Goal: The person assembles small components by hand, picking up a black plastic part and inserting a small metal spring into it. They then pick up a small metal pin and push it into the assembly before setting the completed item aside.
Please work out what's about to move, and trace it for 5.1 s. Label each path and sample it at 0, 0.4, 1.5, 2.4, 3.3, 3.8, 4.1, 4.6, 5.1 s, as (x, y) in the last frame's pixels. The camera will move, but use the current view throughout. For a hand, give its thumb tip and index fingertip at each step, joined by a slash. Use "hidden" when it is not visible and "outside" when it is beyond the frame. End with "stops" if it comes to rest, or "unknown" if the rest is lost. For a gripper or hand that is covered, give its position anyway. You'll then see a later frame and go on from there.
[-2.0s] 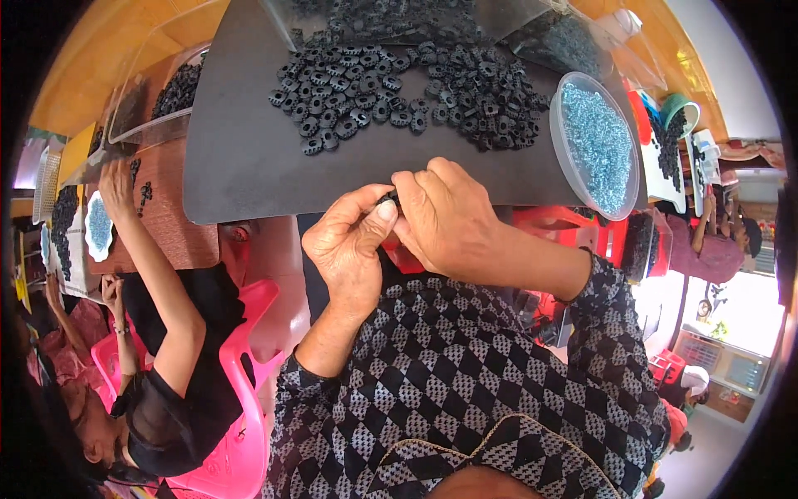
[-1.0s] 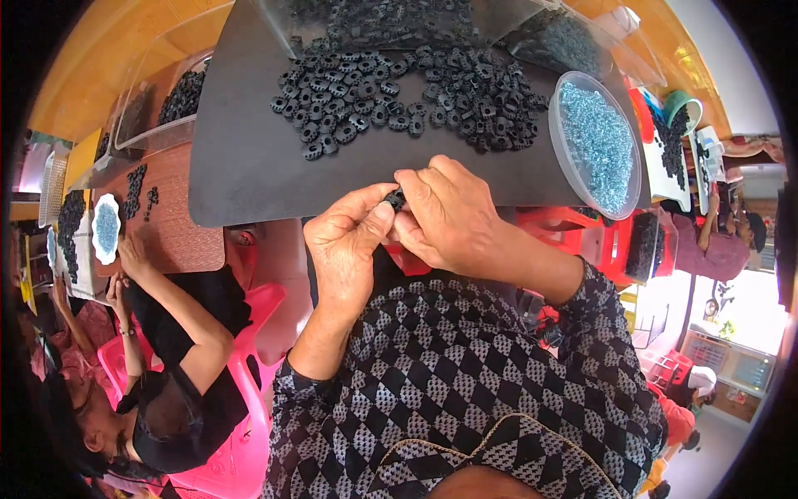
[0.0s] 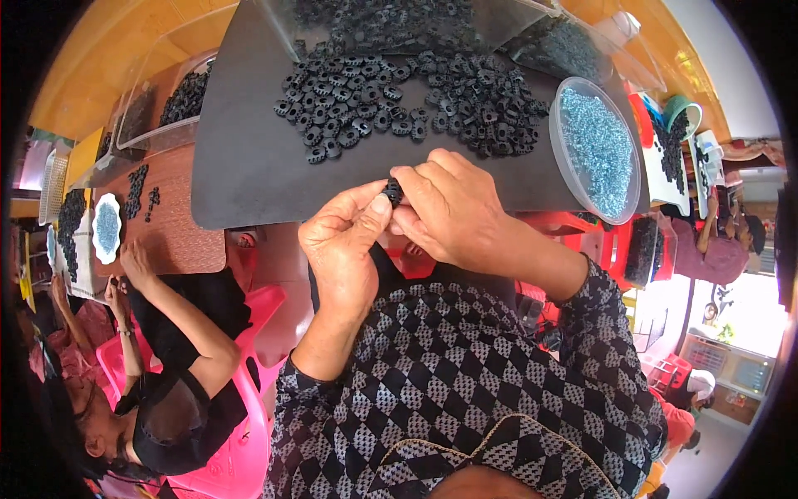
black oval plastic cord lock: (393, 191) (399, 201) (542, 116) (606, 21) hidden hidden hidden hidden hidden
left hand: (381, 195)/(386, 182) (380, 200)/(395, 201) (387, 177)/(393, 153) (395, 150)/(412, 124) (404, 147)/(423, 119) (411, 135)/(425, 107) (406, 129)/(413, 102) (445, 152)/(456, 132) (428, 152)/(435, 131)
right hand: (404, 211)/(397, 171) (407, 221)/(410, 188) (540, 135)/(536, 99) (606, 28)/(608, 22) (612, 32)/(620, 28) (536, 87)/(538, 73) (517, 104)/(520, 89) (494, 135)/(495, 125) (503, 140)/(502, 129)

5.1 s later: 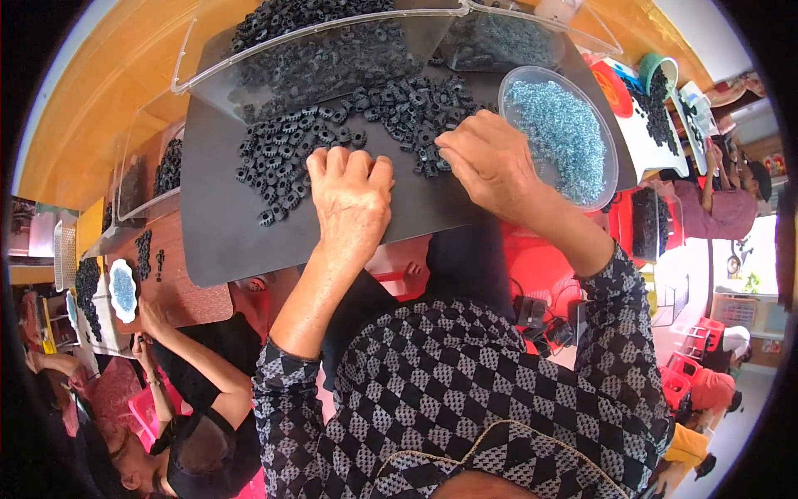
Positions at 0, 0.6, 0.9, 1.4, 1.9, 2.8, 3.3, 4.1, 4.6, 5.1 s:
black oval plastic cord lock: hidden hidden (383, 179) (393, 188) (380, 202) (398, 206) (394, 207) (381, 206) (394, 211) (397, 211)
left hand: (385, 181)/(385, 160) (393, 164)/(389, 162) (376, 179)/(371, 165) (393, 200)/(382, 173) (379, 204)/(374, 188) (391, 212)/(393, 195) (390, 211)/(391, 185) (380, 207)/(377, 191) (389, 214)/(387, 201) (385, 217)/(384, 202)
right hand: (451, 153)/(446, 142) (440, 163)/(434, 152) (426, 172)/(421, 156) (409, 195)/(408, 179) (445, 206)/(436, 186) (531, 167)/(534, 160) (427, 197)/(426, 188) (424, 201)/(420, 191) (418, 204)/(413, 195) (410, 256)/(388, 209)

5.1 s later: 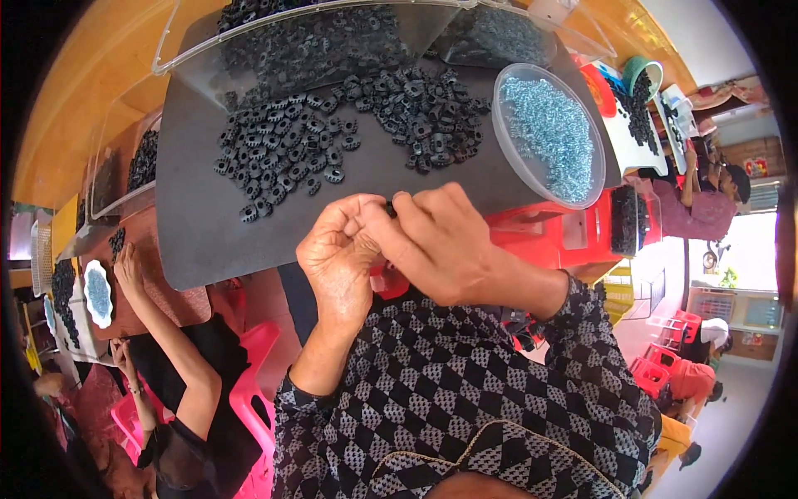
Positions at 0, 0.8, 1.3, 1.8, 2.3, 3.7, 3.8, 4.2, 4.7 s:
black oval plastic cord lock: (389, 208) (374, 204) (372, 207) (374, 207) (364, 192) (413, 203) (422, 206) (426, 218) (431, 222)
left hand: (375, 215)/(374, 199) (372, 211)/(368, 193) (372, 213)/(367, 196) (373, 214)/(368, 197) (364, 200)/(353, 182) (414, 215)/(404, 193) (423, 214)/(413, 195) (424, 223)/(422, 208) (431, 225)/(435, 214)
right hand: (402, 256)/(382, 208) (410, 152)/(418, 148) (443, 134)/(440, 128) (415, 180)/(419, 164) (398, 197)/(404, 182) (433, 224)/(441, 219) (441, 228)/(452, 228) (452, 216)/(457, 210) (461, 217)/(461, 216)

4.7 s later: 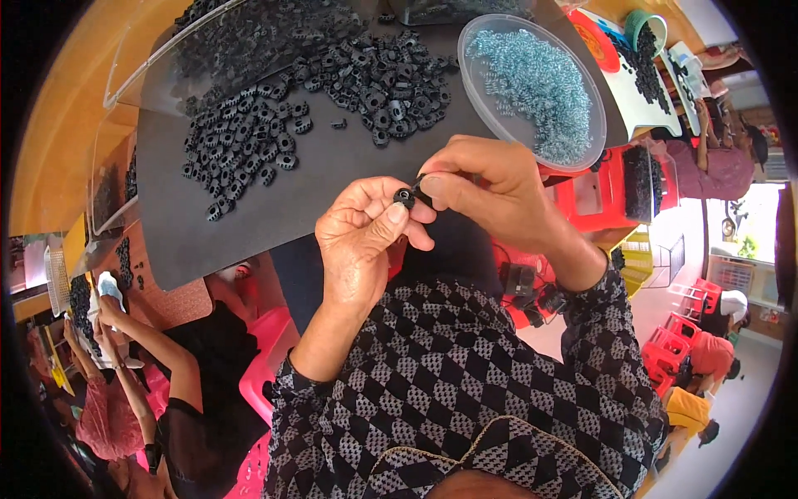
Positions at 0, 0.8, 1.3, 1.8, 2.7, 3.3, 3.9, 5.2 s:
black oval plastic cord lock: (404, 198) (409, 208) (410, 213) (412, 216) (409, 220) (407, 214) (413, 223) (408, 226)
small black plunger pin: (419, 182) (418, 199) (419, 202) (423, 207) (416, 210) (415, 207) hidden hidden
left hand: (402, 202)/(409, 189) (412, 215)/(412, 199) (416, 221)/(411, 202) (416, 224)/(413, 209) (412, 226)/(408, 211) (410, 223)/(407, 203) (414, 232)/(412, 213) (411, 228)/(407, 215)
right hand: (433, 190)/(435, 189) (427, 203)/(435, 197) (429, 208)/(437, 199) (434, 220)/(449, 211) (430, 223)/(441, 218) (424, 219)/(443, 217) (432, 237)/(446, 230) (432, 246)/(439, 232)

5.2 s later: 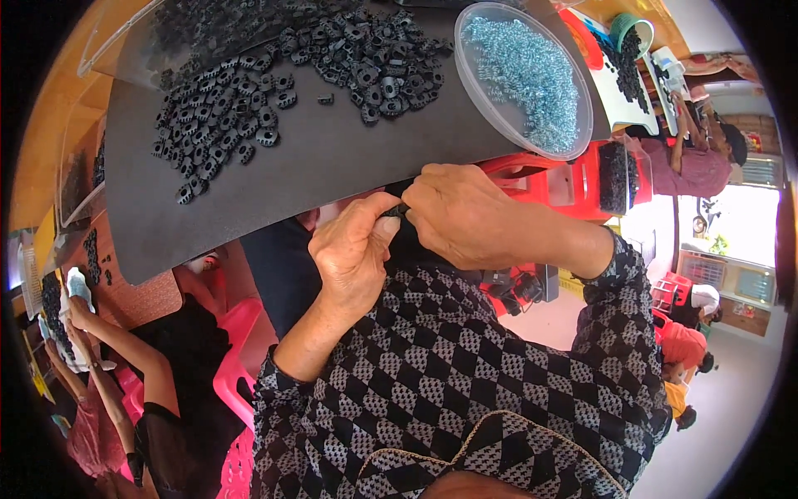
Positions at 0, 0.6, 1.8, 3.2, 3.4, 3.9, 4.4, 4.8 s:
black oval plastic cord lock: (395, 211) (390, 200) (373, 186) hidden hidden hidden hidden hidden
left hand: (400, 212)/(396, 198) (388, 207)/(383, 190) (360, 188)/(367, 177) (309, 136)/(311, 106) (326, 121)/(331, 92) (350, 98)/(359, 71) (361, 96)/(367, 75) (355, 125)/(355, 91)
right hand: (419, 232)/(427, 217) (405, 220)/(415, 205) (386, 203)/(377, 164) outside outside (474, 87)/(464, 65) (463, 105)/(452, 83) (410, 144)/(403, 126)

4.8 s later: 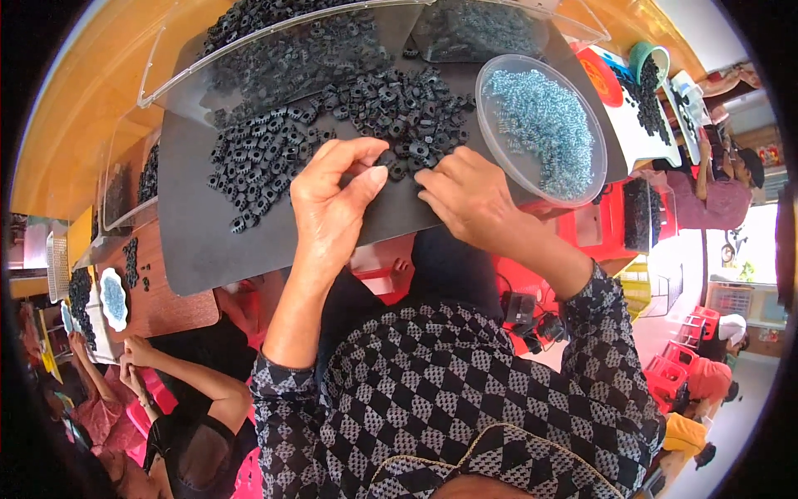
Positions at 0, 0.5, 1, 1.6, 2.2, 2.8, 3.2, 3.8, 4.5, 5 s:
black oval plastic cord lock: (385, 160) (386, 190) (396, 201) (370, 210) (364, 221) (365, 221) (369, 211) (372, 212) (361, 212) (364, 211)
small metal spring: hidden hidden hidden hidden hidden hidden (456, 164) (372, 207) (360, 210) (364, 208)
left hand: (383, 176)/(382, 148) (381, 197)/(379, 167) (383, 210)/(385, 190) (370, 220)/(364, 204) (365, 230)/(358, 212) (364, 230)/(357, 213) (367, 220)/(365, 204) (369, 218)/(370, 202) (361, 218)/(363, 205) (363, 218)/(363, 203)
right hand: (431, 192)/(424, 176) (408, 193)/(402, 177) (402, 218)/(405, 197) (419, 188)/(417, 173) (544, 146)/(546, 139) (519, 154)/(522, 150) (472, 169)/(473, 159) (396, 212)/(386, 205) (405, 158)/(392, 142) (381, 159)/(388, 152)

